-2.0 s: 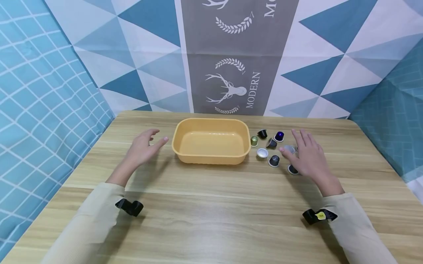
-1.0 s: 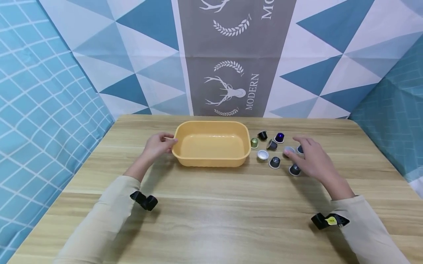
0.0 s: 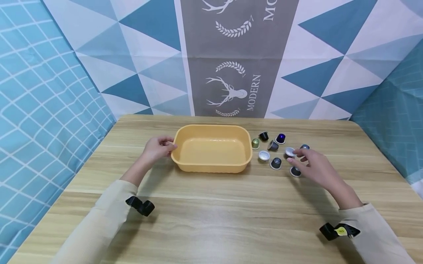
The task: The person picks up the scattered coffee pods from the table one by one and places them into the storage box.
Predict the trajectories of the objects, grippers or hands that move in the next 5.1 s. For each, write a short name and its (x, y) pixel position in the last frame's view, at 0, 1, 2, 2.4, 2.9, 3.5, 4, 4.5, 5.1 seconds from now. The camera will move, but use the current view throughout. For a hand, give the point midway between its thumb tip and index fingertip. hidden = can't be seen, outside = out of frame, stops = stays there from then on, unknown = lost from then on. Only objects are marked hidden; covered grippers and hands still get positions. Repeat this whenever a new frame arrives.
yellow plastic storage box: (211, 149) (212, 157) (212, 163) stops
dark gray coffee pod: (295, 172) (295, 172) (296, 171) (296, 170) (296, 171) (292, 169) (285, 167) (281, 164) (276, 160)
left hand: (171, 144) (169, 153) (169, 158) stops
right hand: (288, 157) (291, 164) (292, 168) (293, 170) (292, 171) (290, 169) (282, 167) (278, 164) (273, 161)

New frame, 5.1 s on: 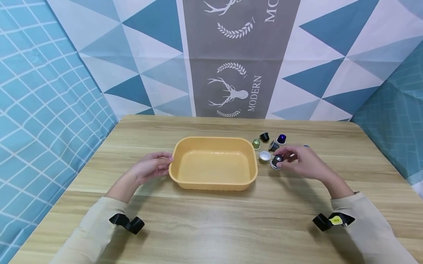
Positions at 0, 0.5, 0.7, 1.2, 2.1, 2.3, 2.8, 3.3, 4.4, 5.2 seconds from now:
dark gray coffee pod: (277, 161) (274, 159) (271, 158) (265, 156) (257, 148) (255, 147) (245, 145) (235, 143) (218, 146) (212, 150)
right hand: (274, 161) (270, 159) (268, 158) (262, 156) (252, 147) (250, 146) (240, 144) (229, 143) (213, 146) (206, 151)

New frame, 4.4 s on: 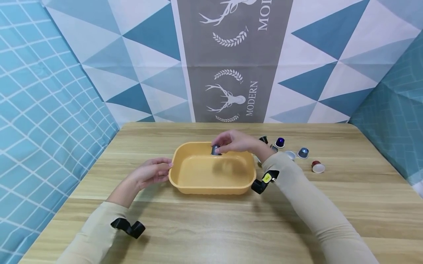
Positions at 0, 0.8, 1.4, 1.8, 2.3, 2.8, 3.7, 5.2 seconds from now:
dark gray coffee pod: (216, 150) (210, 154) (211, 159) (211, 162) (211, 171) stops
right hand: (211, 150) (205, 155) (205, 160) (205, 162) (207, 168) (207, 165) (224, 157) (253, 155)

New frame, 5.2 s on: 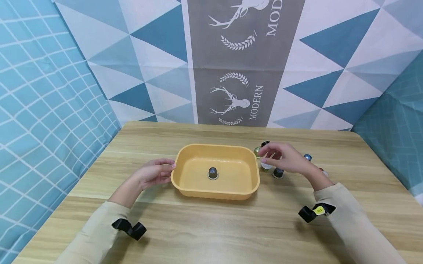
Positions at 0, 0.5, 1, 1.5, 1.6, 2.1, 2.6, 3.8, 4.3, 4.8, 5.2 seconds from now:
dark gray coffee pod: (278, 172) (278, 172) (278, 172) (278, 172) (278, 172) (278, 172) (278, 173) (277, 174) (279, 172) (278, 167) (278, 163)
right hand: (258, 159) (266, 161) (270, 165) (273, 167) (273, 168) (275, 169) (274, 172) (274, 175) (276, 173) (275, 167) (274, 164)

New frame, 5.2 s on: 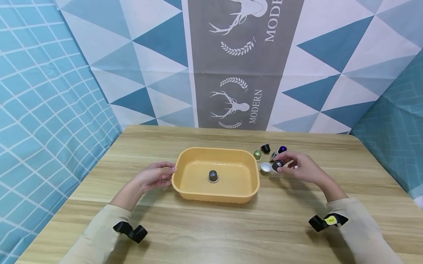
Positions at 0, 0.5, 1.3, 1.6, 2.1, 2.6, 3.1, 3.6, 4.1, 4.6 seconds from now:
dark gray coffee pod: (277, 166) (274, 162) (262, 159) (257, 156) (249, 153) (241, 151) (236, 152) (229, 155) (224, 160) (223, 164)
right hand: (274, 166) (270, 163) (259, 159) (254, 156) (245, 153) (236, 151) (230, 152) (223, 154) (219, 161) (218, 166)

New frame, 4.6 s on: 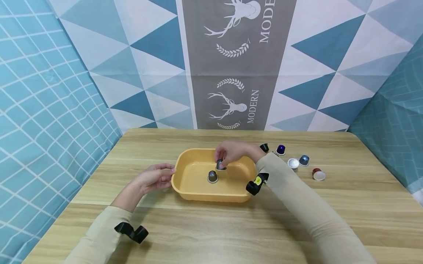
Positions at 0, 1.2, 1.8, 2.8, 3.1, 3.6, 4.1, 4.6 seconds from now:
right hand: (216, 166) (216, 172) (217, 171) (228, 162) (231, 159) (244, 155) (254, 156) (258, 161)

